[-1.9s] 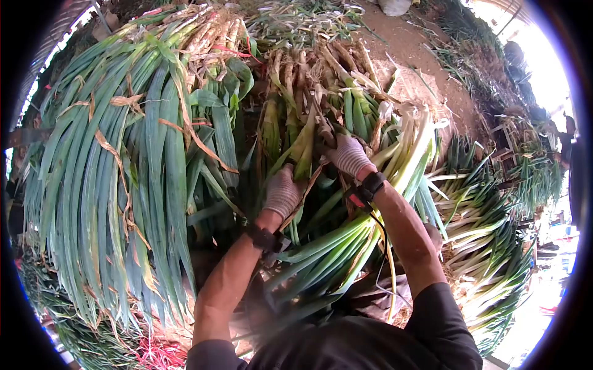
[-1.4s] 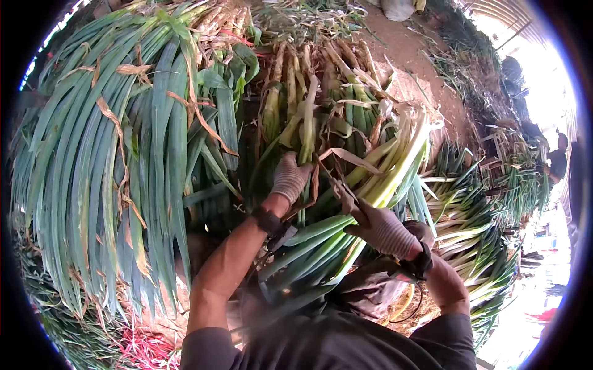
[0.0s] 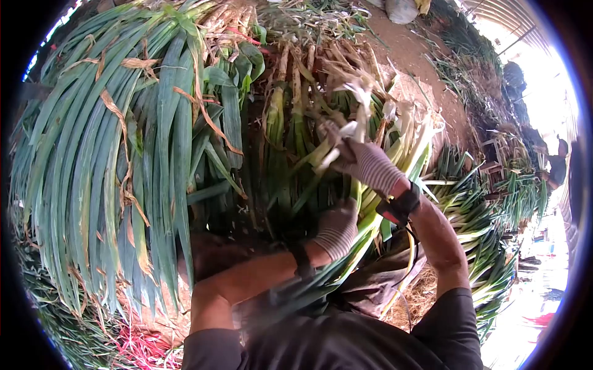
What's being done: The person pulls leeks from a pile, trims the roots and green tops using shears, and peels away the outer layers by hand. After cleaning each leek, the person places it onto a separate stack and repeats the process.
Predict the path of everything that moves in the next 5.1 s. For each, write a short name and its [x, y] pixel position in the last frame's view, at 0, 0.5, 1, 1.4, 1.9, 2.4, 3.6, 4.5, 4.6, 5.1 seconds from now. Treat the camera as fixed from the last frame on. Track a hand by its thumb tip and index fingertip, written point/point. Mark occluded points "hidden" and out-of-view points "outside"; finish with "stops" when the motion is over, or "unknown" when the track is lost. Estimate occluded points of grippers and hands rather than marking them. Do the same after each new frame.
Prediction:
metal shears: [335, 139] [323, 154] [317, 124] [311, 100] [313, 87] [347, 105] [340, 131] [343, 114] [340, 110] [336, 100]
slender white-stemmed leek: hidden [295, 127] [294, 112] [295, 95] [299, 95] [318, 114] [326, 123] stops
left hand: [352, 221]/[348, 204] [301, 164]/[297, 164] [301, 142]/[293, 132] [306, 132]/[294, 124] [308, 132]/[291, 120] [328, 154]/[312, 131] [322, 133]/[318, 133] [319, 139]/[310, 135] [319, 141]/[310, 136] [321, 146]/[312, 139]
right hand: [333, 166]/[347, 151] [324, 177]/[337, 167] [312, 140]/[331, 135] [302, 111]/[316, 108] [304, 94]/[312, 92] [351, 128]/[361, 121] [340, 153]/[357, 144] [340, 127]/[352, 122] [336, 125]/[350, 121] [331, 113]/[340, 110]

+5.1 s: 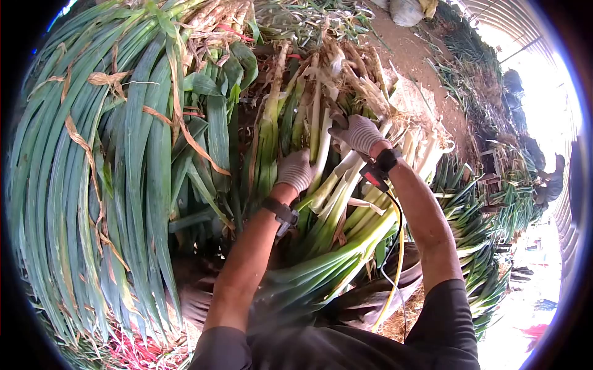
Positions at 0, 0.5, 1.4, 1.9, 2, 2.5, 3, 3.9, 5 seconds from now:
metal shears: [337, 116] [324, 176] [314, 147] [312, 128] [313, 122] [318, 101] [321, 94] [310, 184] [290, 173]
long green-topped leek: [314, 134] [317, 150] [309, 136] stops
thick green-topped leek: [268, 129] [268, 129] [268, 129] [268, 129] [268, 129] [268, 129] [268, 129] [269, 127] [265, 150]
pale green leek: hidden [292, 130] [287, 118] [289, 116] [290, 112] [296, 111] [299, 114] hidden hidden
left hand: [317, 165]/[308, 156] [310, 181]/[306, 170] [298, 145]/[292, 143] [297, 143]/[292, 141] [298, 140]/[293, 138] [298, 130]/[293, 117] [300, 140]/[290, 128] [267, 151]/[260, 139] [257, 173]/[251, 163]
right hand: [331, 131]/[341, 126] [324, 204]/[345, 190] [312, 169]/[329, 163] [309, 148]/[325, 144] [308, 138]/[322, 134] [311, 109]/[328, 106] [312, 103]/[331, 105] [302, 211]/[320, 194] [287, 201]/[306, 191]

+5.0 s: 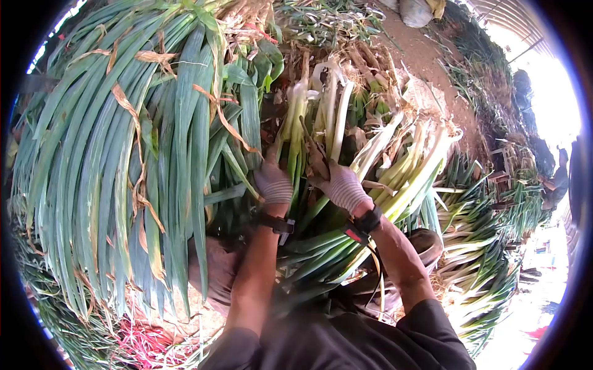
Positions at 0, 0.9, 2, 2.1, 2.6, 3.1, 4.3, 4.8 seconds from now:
metal shears: [315, 155] [309, 96] [348, 156] [345, 164] [331, 164] [338, 163] [309, 188] [305, 169]
thick green-topped leek: [293, 134] [297, 130] [301, 141] [301, 141] [298, 140] [329, 145] [313, 117] [313, 117]
left hand: [284, 156]/[278, 147] [302, 165]/[285, 153] [354, 209]/[347, 201] [324, 182]/[317, 171] [286, 145]/[278, 124] [323, 183]/[306, 155] [277, 159]/[272, 155] [279, 164]/[272, 158]
right hand: [313, 180]/[330, 172] [299, 106]/[313, 108] [346, 184]/[351, 173] [338, 185]/[346, 178] [324, 185]/[332, 180] [335, 192]/[343, 173] [306, 214]/[318, 199] [298, 187]/[309, 180]

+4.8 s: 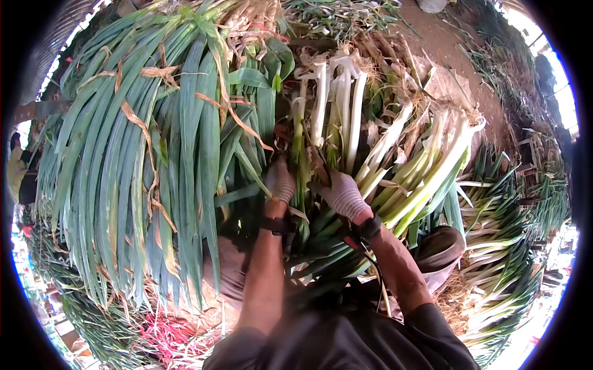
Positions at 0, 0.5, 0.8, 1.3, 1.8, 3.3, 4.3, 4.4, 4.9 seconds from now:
metal shears: [319, 166] [309, 135] [308, 123] [308, 117] [360, 170] [358, 225] [403, 213] [414, 223] [359, 286]
thick green-topped leek: [317, 129] [317, 129] [317, 129] [317, 129] [317, 129] [317, 129] [344, 172] [341, 171] [295, 154]
pale green leek: [297, 143] [297, 153] [296, 155] [298, 157] [307, 165] [295, 154] [327, 165] [327, 164] [282, 140]
left hand: [295, 162]/[288, 156] [292, 168]/[287, 157] [292, 172]/[286, 158] [293, 180]/[286, 167] [306, 200]/[295, 186] [301, 189]/[288, 178] [333, 206]/[326, 195] [333, 205]/[324, 189] [304, 174]/[291, 161]
right hand: [312, 185]/[324, 177] [296, 145]/[314, 150] [296, 130]/[313, 136] [298, 127]/[314, 135] [351, 197]/[363, 196] [360, 261]/[371, 256] [397, 250]/[404, 242] [405, 257]/[414, 250] [371, 267]/[375, 255]

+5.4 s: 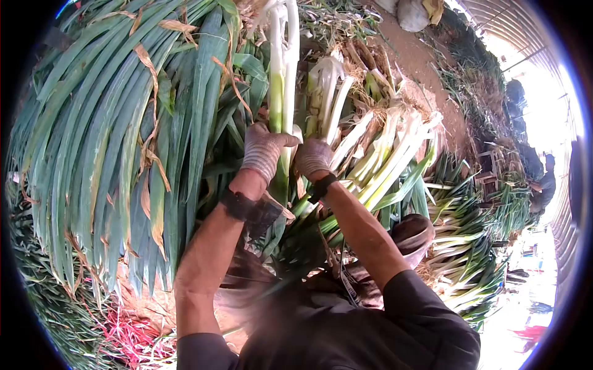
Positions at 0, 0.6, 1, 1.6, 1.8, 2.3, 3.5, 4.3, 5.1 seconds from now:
long green-topped leek: [315, 125] [311, 131] [315, 135] [319, 147] [318, 149] [317, 156] [450, 208] [333, 176] [367, 139]
thick green-topped leek: [288, 106] [291, 113] [292, 116] [316, 124] [316, 125] [312, 123] [274, 103] [317, 135] [363, 135]
pale green leek: [275, 102] [280, 105] [281, 107] [306, 119] [305, 118] [301, 116] [264, 100] [305, 135] [342, 132]
left hand: [302, 142]/[280, 130] [298, 141]/[288, 131] [300, 144]/[295, 133] [315, 158]/[312, 143] [313, 156]/[311, 143] [311, 154]/[305, 140] [284, 136]/[268, 129] [329, 159]/[326, 148] [294, 115]/[295, 111]
right hand: [300, 152]/[312, 138] [288, 151]/[286, 146] [318, 165]/[312, 146] [324, 163]/[318, 154] [327, 157]/[319, 159] [327, 150]/[324, 153] [462, 259]/[464, 232] [337, 207]/[342, 181] [348, 182]/[351, 176]

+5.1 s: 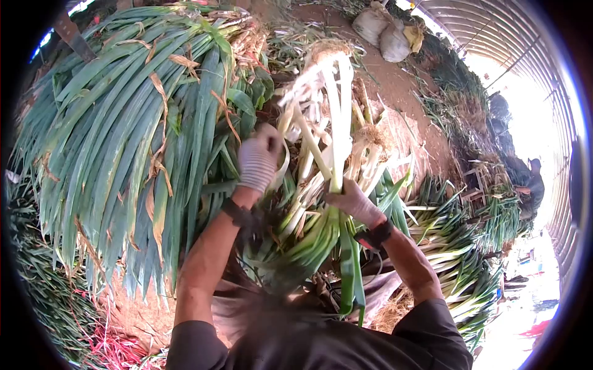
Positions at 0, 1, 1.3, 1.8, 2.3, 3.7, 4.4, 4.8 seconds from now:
long green-topped leek: [341, 162] [367, 183] [352, 203] [403, 206] [445, 225] [391, 203] [399, 193] [395, 184]
thick green-topped leek: [335, 157] [360, 177] [346, 197] [396, 210] [439, 229] [388, 196] [396, 185] [390, 168]
pale green leek: [318, 155] [336, 173] [334, 185] [366, 197] [388, 212] [386, 189] [392, 182] [385, 156]
bunch of peeled leek skins: [289, 116] [326, 137] [334, 127] [310, 82] [243, 78] hidden hidden hidden
left hand: [276, 142]/[277, 138] [334, 113]/[330, 85] [362, 107]/[366, 93] [324, 116]/[316, 104] [241, 10]/[235, 7] [407, 181]/[402, 180] [404, 225]/[403, 179] [398, 175]/[395, 165]
right hand: [324, 199]/[328, 194] [344, 227]/[346, 221] [336, 239]/[342, 230] [370, 245]/[371, 239] [392, 266]/[397, 252] [368, 224]/[377, 219] [368, 228]/[379, 216] [385, 229]/[403, 208]

